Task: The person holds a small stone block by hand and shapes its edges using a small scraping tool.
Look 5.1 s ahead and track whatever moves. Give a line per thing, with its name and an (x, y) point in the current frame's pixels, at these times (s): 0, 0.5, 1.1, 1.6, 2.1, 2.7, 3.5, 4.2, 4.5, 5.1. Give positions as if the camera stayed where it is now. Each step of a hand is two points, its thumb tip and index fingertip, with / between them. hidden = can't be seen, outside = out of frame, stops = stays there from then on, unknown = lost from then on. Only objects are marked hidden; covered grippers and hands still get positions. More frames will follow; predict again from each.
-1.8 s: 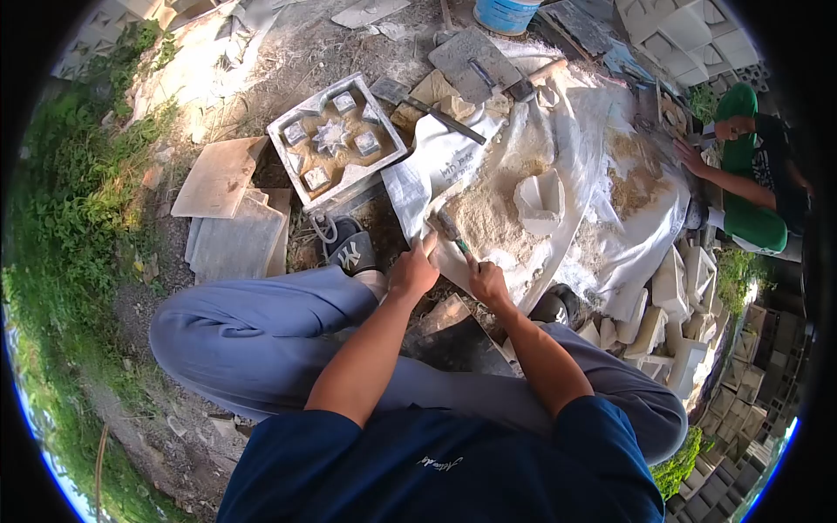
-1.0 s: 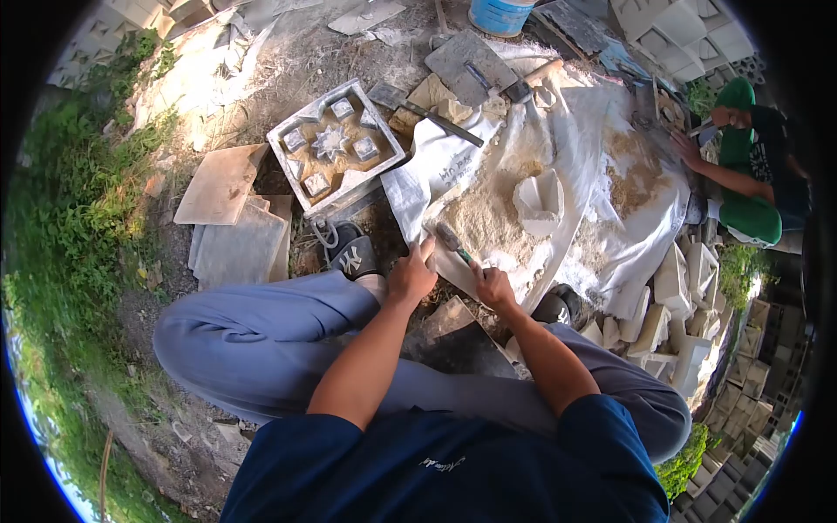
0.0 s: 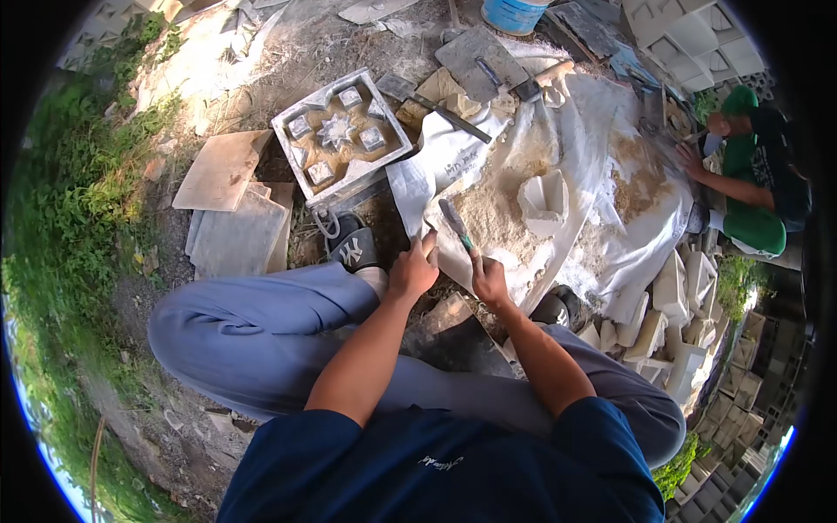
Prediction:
green-handled narrow scraper: (463, 237) (461, 245) (540, 241) (516, 240) (510, 239) (500, 251) (499, 250) (490, 243) (483, 240) (496, 219)
wooden-handled trowel: (434, 220) (434, 222) (475, 227) (475, 229) (472, 229) (472, 231) (471, 229) (458, 222) (454, 217) (449, 211)
left hand: (437, 250)/(430, 233) (435, 250)/(429, 234) (467, 256)/(452, 249) (466, 259)/(451, 253) (464, 260)/(449, 254) (462, 260)/(447, 254) (462, 259)/(447, 253) (453, 252)/(438, 248) (449, 248)/(434, 244) (446, 240)/(430, 235)
right hand: (473, 251)/(476, 273) (471, 259)/(480, 273) (544, 259)/(541, 284) (522, 256)/(524, 281) (515, 258)/(518, 280) (508, 267)/(510, 288) (506, 266)/(509, 289) (494, 258)/(495, 279) (490, 258)/(493, 280) (501, 235)/(500, 264)

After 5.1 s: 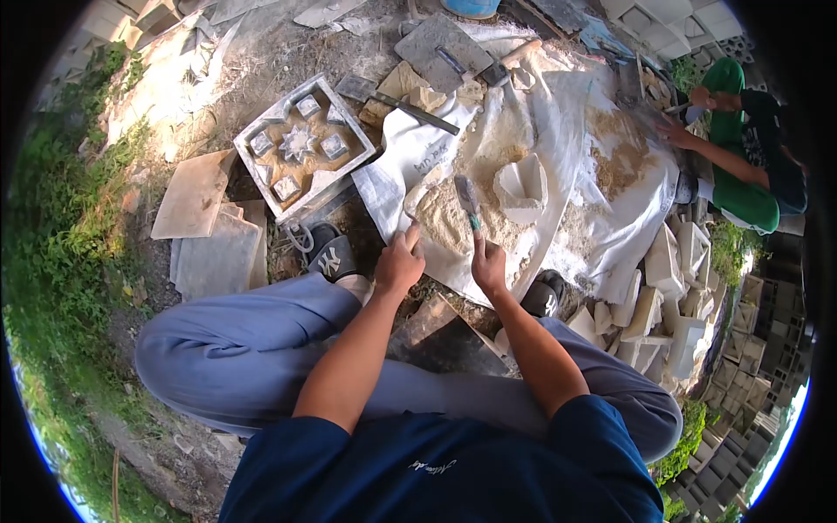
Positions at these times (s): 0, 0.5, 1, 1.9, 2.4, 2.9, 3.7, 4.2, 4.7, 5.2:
green-handled narrow scraper: (471, 213) (472, 196) (471, 194) (454, 218) (455, 209) (469, 200) (468, 200) (463, 211) (465, 213) (442, 227)
left hand: (421, 241)/(405, 237) (432, 238)/(415, 230) (432, 237)/(414, 226) (433, 233)/(417, 228) (430, 233)/(417, 224) (433, 234)/(417, 224) (435, 237)/(417, 226) (431, 232)/(413, 226) (417, 254)/(397, 244) (419, 256)/(409, 238)
right hand: (477, 230)/(480, 259) (478, 216)/(479, 241) (477, 218)/(478, 238) (466, 236)/(472, 256) (467, 230)/(472, 253) (472, 224)/(474, 244) (474, 221)/(475, 242) (471, 231)/(476, 250) (469, 232)/(479, 257) (454, 245)/(469, 266)

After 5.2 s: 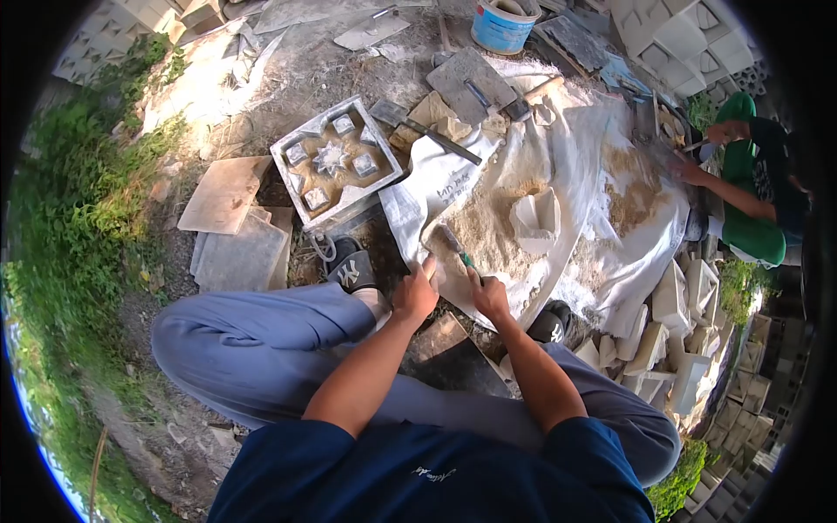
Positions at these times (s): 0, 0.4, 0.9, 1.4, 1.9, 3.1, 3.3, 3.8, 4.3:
green-handled narrow scraper: (459, 251) (461, 252) (477, 243) (479, 235) (472, 232) (495, 228) (491, 239) (528, 253) (548, 260)
wooden-handled trowel: (433, 242) (434, 242) (435, 240) (434, 239) (432, 239) (442, 233) (444, 232) (451, 229) (457, 225)
broken white stone block: (535, 222) (535, 222) (535, 222) (535, 222) (535, 222) (535, 222) (535, 222) (538, 219) (539, 203)
left hand: (435, 276)/(427, 258) (435, 276)/(431, 260) (434, 276)/(413, 263) (434, 276)/(419, 259) (437, 274)/(426, 260) (443, 267)/(426, 260) (446, 268)/(431, 260) (452, 259)/(437, 257) (453, 252)/(436, 254)
right hand: (469, 269)/(482, 290) (471, 267)/(483, 291) (484, 259)/(487, 286) (485, 252)/(487, 283) (478, 254)/(479, 281) (498, 249)/(497, 277) (493, 256)/(496, 283) (534, 273)/(536, 298) (551, 282)/(552, 304)

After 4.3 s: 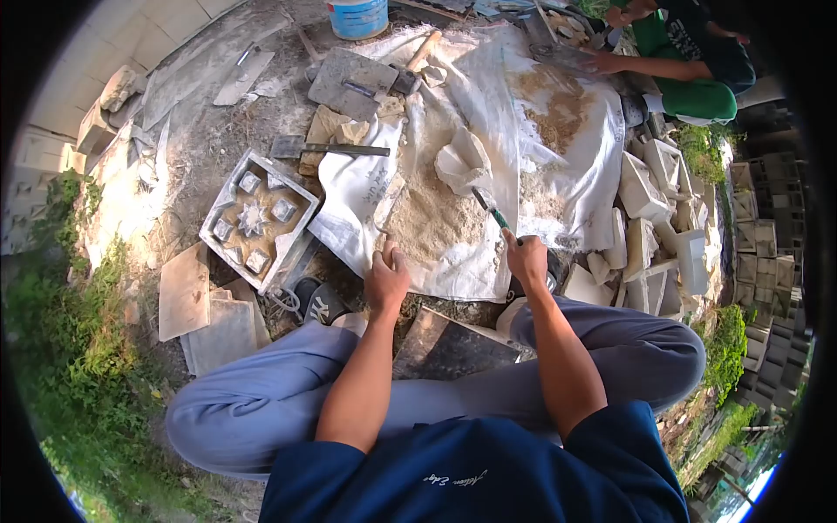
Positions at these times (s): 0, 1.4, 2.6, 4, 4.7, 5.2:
green-handled narrow scraper: (494, 213) (491, 215) (501, 217) (459, 223) (446, 231) (447, 218)
wooden-handled trowel: (391, 222) (394, 227) (417, 219) (410, 229) stops
broken white stone block: (463, 162) (452, 143) stops
left hand: (398, 250)/(386, 258) (403, 259)/(387, 262) (420, 247)/(404, 255) (422, 258)/(407, 268) stops
right hand: (506, 233)/(518, 253) (495, 234)/(492, 258) (505, 234)/(496, 259) (466, 241)/(472, 273) (456, 246)/(470, 274) (457, 238)/(468, 266)

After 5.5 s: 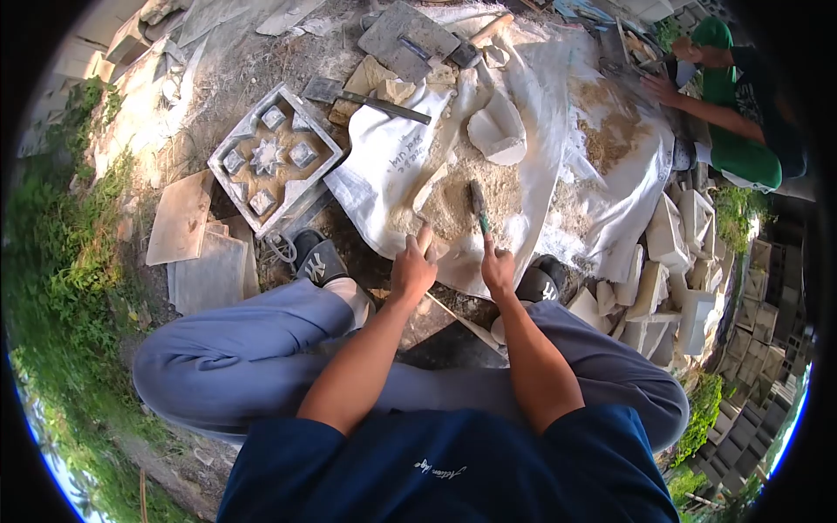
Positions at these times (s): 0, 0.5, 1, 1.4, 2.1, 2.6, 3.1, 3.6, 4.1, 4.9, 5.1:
green-handled narrow scraper: (481, 214) (487, 204) (493, 208) (494, 207) (493, 209) (503, 228) (481, 232) (475, 221) (480, 218) (490, 225) (474, 233)
right hand: (487, 234)/(490, 267) (491, 227)/(490, 259) (493, 231)/(488, 261) (495, 231)/(492, 262) (497, 232)/(494, 265) (502, 250)/(491, 277) (489, 250)/(488, 279) (483, 240)/(486, 269) (486, 241)/(486, 271) (488, 249)/(487, 275) (484, 250)/(486, 277)

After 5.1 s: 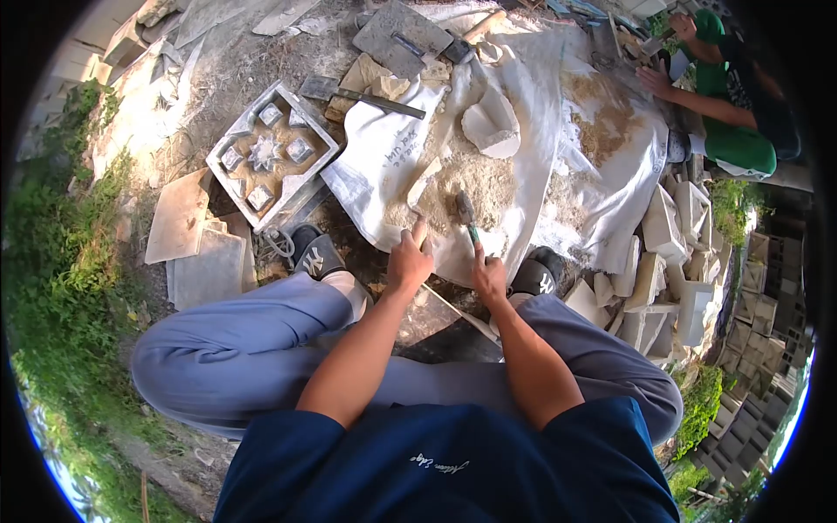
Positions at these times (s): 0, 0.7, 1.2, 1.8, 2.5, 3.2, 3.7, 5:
green-handled narrow scraper: (469, 225) (472, 232) (481, 205) (481, 231) (475, 223) (435, 223) (459, 238) (444, 222)
wooden-handled trowel: (422, 205) (421, 203) (421, 205) (421, 204) (420, 204) (391, 206) (391, 207) (392, 219)
left hand: (429, 239)/(412, 238) (428, 236)/(412, 237) (429, 238)/(413, 238) (428, 238)/(412, 239) (428, 237)/(411, 239) (403, 239)/(386, 243) (405, 240)/(387, 244) (402, 252)/(383, 256)
right hand: (480, 241)/(483, 269) (483, 248)/(485, 271) (489, 226)/(489, 255) (488, 247)/(489, 266) (477, 243)/(480, 259) (451, 247)/(460, 266) (469, 257)/(476, 272) (462, 241)/(467, 264)

